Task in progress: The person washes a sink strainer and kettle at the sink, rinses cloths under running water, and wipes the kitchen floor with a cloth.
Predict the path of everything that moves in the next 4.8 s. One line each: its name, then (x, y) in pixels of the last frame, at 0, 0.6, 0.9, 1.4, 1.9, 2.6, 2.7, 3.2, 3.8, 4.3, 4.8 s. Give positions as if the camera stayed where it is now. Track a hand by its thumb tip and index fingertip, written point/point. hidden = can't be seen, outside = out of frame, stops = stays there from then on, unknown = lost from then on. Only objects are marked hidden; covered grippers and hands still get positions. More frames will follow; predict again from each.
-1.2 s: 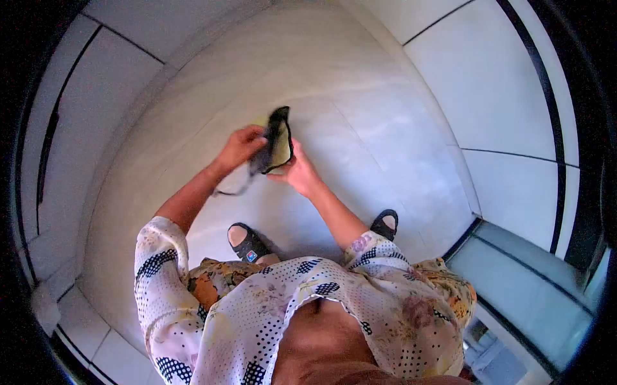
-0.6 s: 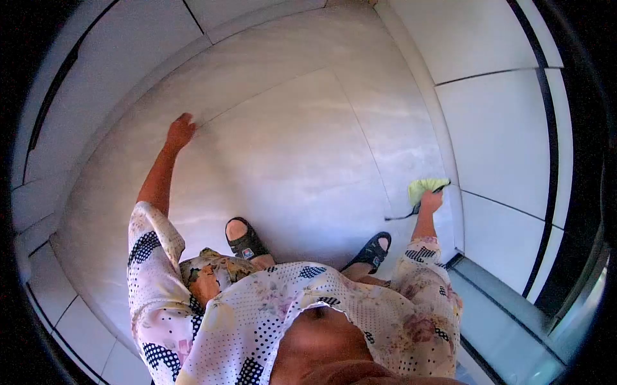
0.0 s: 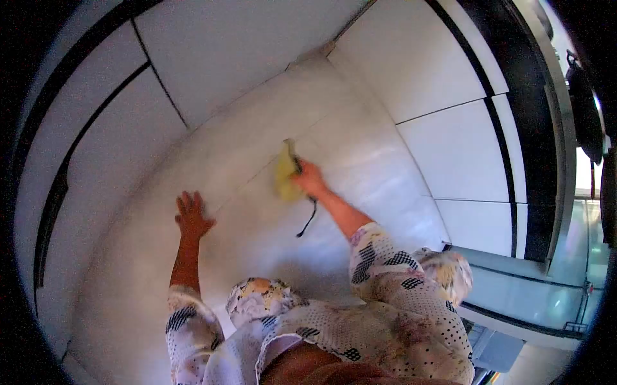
yellow cloth with black trim: (289, 174) (363, 125) (313, 67) (296, 71) (209, 147) (247, 102) (244, 87) (242, 96) (252, 118) (246, 109) (244, 93)
left hand: (213, 222)/(196, 192) (204, 230)/(187, 196) (198, 247)/(179, 213) (199, 251)/(181, 217) (205, 231)/(192, 214) (213, 262)/(198, 245) (215, 261)/(198, 243) (212, 268)/(194, 245) stops
right hand: (294, 179)/(295, 170) (358, 126)/(372, 125) (305, 76)/(316, 68) (290, 84)/(292, 71) (217, 153)/(211, 144) (255, 111)/(245, 99) (253, 103)/(242, 91) (255, 106)/(243, 99) (261, 122)/(249, 115) (254, 115)/(246, 108) (251, 101)/(245, 96)

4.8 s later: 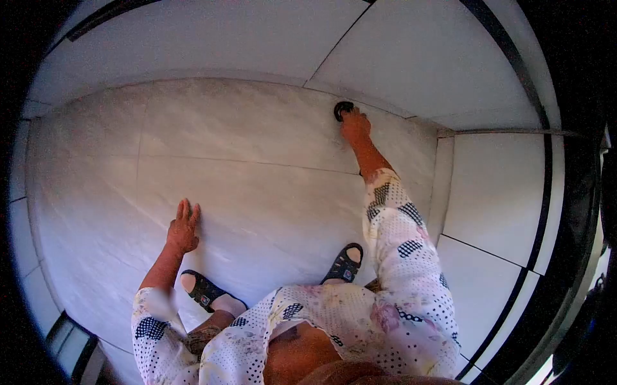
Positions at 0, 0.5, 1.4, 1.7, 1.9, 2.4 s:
yellow cloth with black trim: (345, 113) (391, 148) (405, 163) (400, 174) (320, 150) (415, 166)
right hand: (346, 125)/(345, 115) (384, 150)/(389, 140) (393, 163)/(402, 155) (391, 177)/(400, 171) (321, 162)/(320, 148) (407, 174)/(413, 157)

